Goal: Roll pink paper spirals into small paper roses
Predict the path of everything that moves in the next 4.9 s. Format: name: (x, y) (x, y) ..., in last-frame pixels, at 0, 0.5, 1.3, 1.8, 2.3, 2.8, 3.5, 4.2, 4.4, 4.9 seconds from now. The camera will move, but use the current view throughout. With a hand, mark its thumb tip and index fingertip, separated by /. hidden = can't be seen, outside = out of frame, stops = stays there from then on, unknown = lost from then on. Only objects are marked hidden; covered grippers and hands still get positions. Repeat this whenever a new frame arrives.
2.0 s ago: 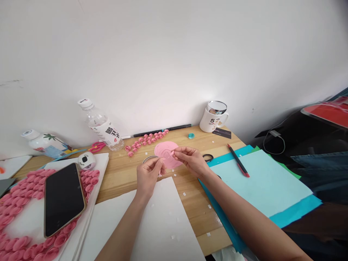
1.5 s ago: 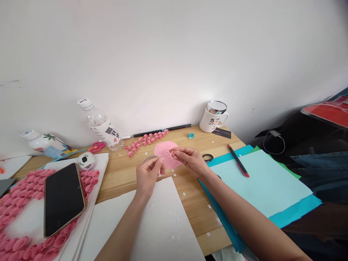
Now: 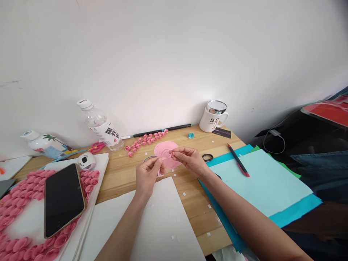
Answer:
pink paper spiral rolled into a rose: (167, 158) (168, 160) (168, 159) (169, 163) (169, 163) (169, 164) (170, 165) stops
left hand: (164, 160)/(165, 168) (167, 161)/(168, 170) (165, 160)/(166, 166) (165, 160)/(168, 166) (165, 160)/(167, 165) (166, 160)/(169, 165) (168, 161)/(172, 166) (168, 163)/(170, 165) (171, 165)/(172, 162) (171, 165)/(172, 165)

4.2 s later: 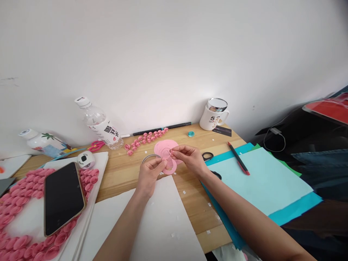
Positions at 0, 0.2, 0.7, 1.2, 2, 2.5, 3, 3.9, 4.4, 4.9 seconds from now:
left hand: (168, 161)/(169, 163) (171, 163)/(171, 161) (170, 164)/(171, 164) (170, 164)/(171, 164) (171, 164)/(173, 165) (175, 165)/(176, 168) (172, 163)/(172, 166) (173, 163)/(173, 167) stops
right hand: (174, 153)/(173, 150) (174, 155)/(175, 152) (174, 155)/(176, 153) (173, 156)/(175, 153) (174, 155)/(172, 152) (173, 158)/(175, 155) (173, 157)/(172, 153) (173, 160)/(173, 156) stops

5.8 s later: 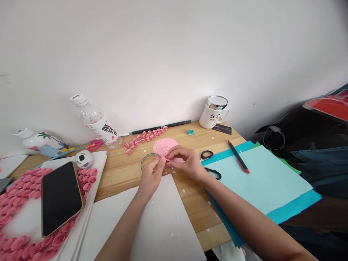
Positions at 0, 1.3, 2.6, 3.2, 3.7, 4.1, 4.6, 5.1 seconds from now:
left hand: (167, 159)/(173, 168) (164, 158)/(163, 155) (169, 161)/(167, 160) (169, 162)/(168, 158) (168, 163)/(167, 156) stops
right hand: (168, 165)/(169, 160) (171, 157)/(172, 157) (170, 159)/(170, 157) (173, 159)/(168, 160) (174, 160)/(170, 162) (172, 162)/(171, 160) (169, 160)/(172, 158) (169, 159)/(168, 158)

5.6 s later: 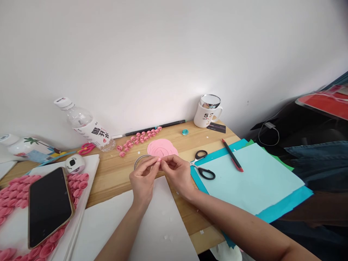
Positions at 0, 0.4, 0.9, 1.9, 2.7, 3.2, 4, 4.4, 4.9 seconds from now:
pink paper spiral rolled into a rose: (160, 160) (158, 161) (158, 163) (158, 161) (139, 158) (143, 156) (136, 157) (131, 158) (128, 157)
thin white tape roll: (141, 159) (141, 159) (141, 159) (141, 159) (147, 166) (150, 164) (147, 168) (143, 167) (141, 167)
black-handled scissors: (198, 165) (198, 165) (198, 165) (198, 165) (198, 165) (198, 165) (198, 165) (195, 164) (196, 153)
left hand: (160, 163)/(158, 158) (159, 163)/(156, 157) (160, 163)/(153, 154) (159, 163)/(158, 157) (141, 158)/(142, 153) (143, 161)/(144, 154) (138, 160)/(137, 152) (133, 160)/(132, 152) (131, 160)/(131, 153)
right hand: (161, 162)/(161, 164) (160, 163)/(161, 166) (161, 165)/(162, 167) (162, 163)/(162, 165) (158, 172)/(153, 171) (155, 168)/(157, 149) (183, 163)/(172, 155) (213, 169)/(196, 163) (202, 158)/(188, 149)

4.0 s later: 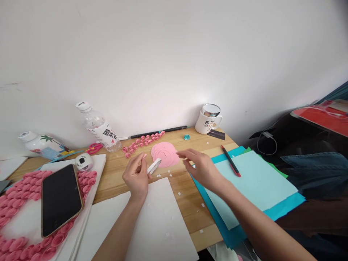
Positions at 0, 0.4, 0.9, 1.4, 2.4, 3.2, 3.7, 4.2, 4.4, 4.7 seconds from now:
pink paper spiral rolled into a rose: (144, 157) (140, 157) (137, 157) (138, 157) (142, 158) (154, 159) (155, 160) (158, 162) stops
black-handled scissors: (195, 166) (196, 166) (198, 156) (170, 167) (176, 157) (190, 166) (188, 166) (196, 155) stops
left hand: (146, 159)/(145, 153) (141, 159)/(141, 152) (139, 159)/(139, 153) (140, 159)/(141, 154) (143, 161)/(145, 156) (156, 160)/(155, 155) (156, 159)/(155, 156) (160, 163)/(160, 158) stops
right hand: (186, 164)/(176, 156) (213, 172)/(197, 166) (203, 161)/(191, 153) (169, 177)/(166, 168) (176, 167)/(176, 161) (188, 163)/(187, 165) (186, 163)/(187, 166) (163, 162)/(164, 167) stops

